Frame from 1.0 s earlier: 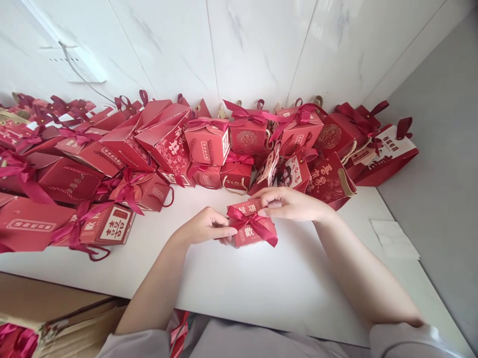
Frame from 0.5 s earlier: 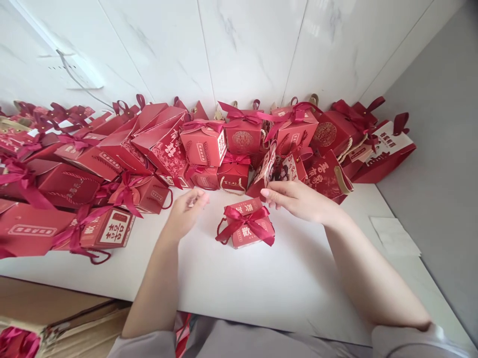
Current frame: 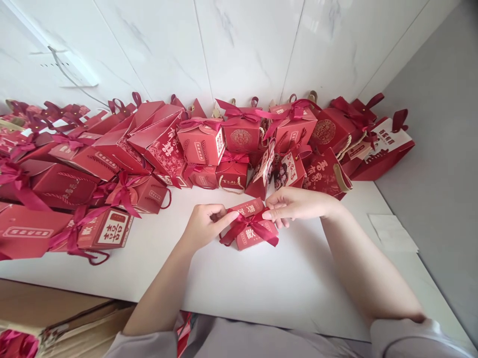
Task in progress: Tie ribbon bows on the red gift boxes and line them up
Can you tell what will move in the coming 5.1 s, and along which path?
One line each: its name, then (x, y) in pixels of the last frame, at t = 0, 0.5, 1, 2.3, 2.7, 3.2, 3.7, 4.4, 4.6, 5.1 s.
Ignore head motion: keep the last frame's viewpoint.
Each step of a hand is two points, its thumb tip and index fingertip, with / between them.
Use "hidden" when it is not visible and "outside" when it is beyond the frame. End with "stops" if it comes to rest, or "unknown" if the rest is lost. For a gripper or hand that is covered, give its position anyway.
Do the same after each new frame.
red gift box with ribbon bow and white double-happiness label: (250, 223) (249, 222) (247, 221) (241, 212) (241, 213) (241, 213) (234, 218) (229, 202) (229, 203) (225, 200)
left hand: (236, 214)/(219, 227) (233, 218)/(215, 229) (229, 212)/(216, 224) (226, 207)/(221, 215) (225, 207)/(218, 214) (230, 232)/(224, 186) (223, 246)/(228, 200) (216, 212)/(223, 190) (217, 212)/(223, 191) (206, 204)/(223, 199)
right hand: (263, 218)/(279, 222) (264, 220)/(275, 228) (264, 220)/(281, 229) (265, 212)/(279, 218) (271, 214)/(286, 220) (263, 225)/(252, 186) (261, 242)/(243, 203) (243, 205)/(237, 190) (245, 206)/(238, 189) (240, 227)/(247, 187)

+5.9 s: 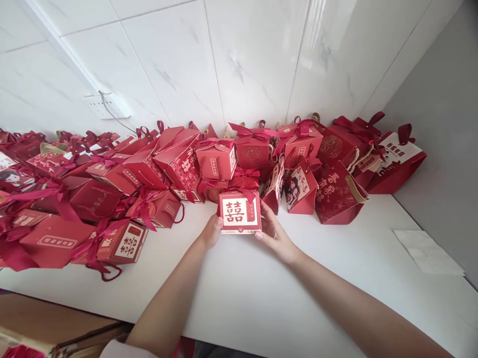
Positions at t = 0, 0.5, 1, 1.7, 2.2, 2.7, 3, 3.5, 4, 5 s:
red gift box with ribbon bow and white double-happiness label: (240, 210) (241, 210) (241, 209) (242, 208) (242, 208) (247, 210) (254, 201) (230, 200) (231, 207) (193, 197)
left hand: (219, 217)/(237, 215) (218, 218)/(238, 214) (220, 219)/(239, 213) (220, 219)/(240, 217) (221, 219)/(241, 217) (224, 221)/(240, 212) (240, 221)/(238, 197) (222, 212)/(217, 192) (202, 208)/(227, 200) (202, 205)/(219, 193)
right hand: (255, 233)/(258, 199) (255, 234)/(259, 200) (261, 230)/(261, 202) (259, 230)/(260, 203) (259, 230)/(261, 203) (259, 240)/(273, 201) (254, 233)/(280, 201) (256, 237)/(256, 220) (259, 231)/(260, 217) (256, 231)/(255, 222)

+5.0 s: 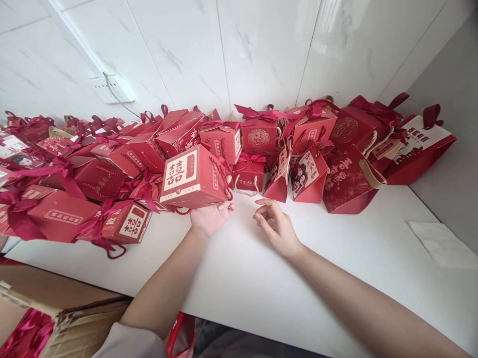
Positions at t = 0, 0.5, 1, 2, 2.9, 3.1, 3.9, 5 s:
red gift box with ribbon bow and white double-happiness label: (194, 179) (217, 177) (219, 179) (241, 181) (245, 184) (247, 186) (248, 188) (255, 204)
left hand: (204, 187)/(221, 177) (190, 190)/(231, 184) (203, 187)/(235, 191) (235, 207)/(220, 182) unknown
right hand: (258, 216)/(257, 206) (259, 215)/(257, 205) (259, 216)/(257, 205) (267, 209)/(263, 200) (259, 215)/(265, 190) (260, 215)/(270, 186) (249, 223)/(259, 188) (277, 193)/(251, 209)

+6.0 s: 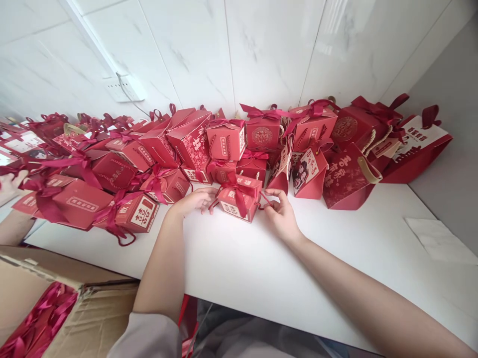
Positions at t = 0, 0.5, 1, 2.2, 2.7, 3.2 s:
red gift box with ribbon bow and white double-happiness label: (239, 198) (230, 201) (235, 205) (242, 210) (247, 212) (246, 217)
left hand: (214, 199)/(222, 197) (201, 191)/(205, 185) (192, 185)/(196, 183) (237, 190)/(235, 181) (245, 190)/(240, 179) (259, 232)/(245, 179)
right hand: (263, 205)/(266, 193) (281, 184)/(282, 181) (275, 210)/(274, 203) (257, 202)/(268, 218) (274, 195)/(277, 198) (266, 199)/(267, 200)

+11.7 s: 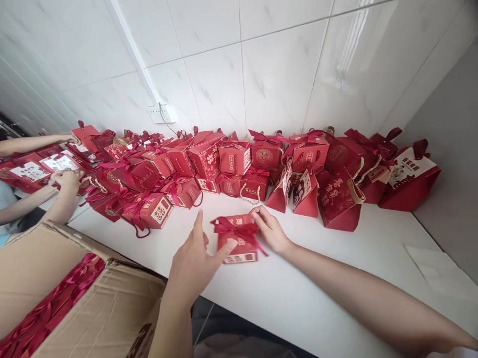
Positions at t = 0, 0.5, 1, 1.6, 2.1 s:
red gift box with ribbon bow and cream lettering: (238, 239) (251, 244) stops
left hand: (227, 236)/(201, 211) (229, 236)/(229, 226) (243, 243)/(241, 238) (243, 247)/(250, 238) (237, 233)/(249, 237)
right hand: (254, 213)/(253, 218) (258, 202)/(256, 212) (248, 237)/(240, 234) (270, 255)/(263, 268) (285, 259)/(269, 281)

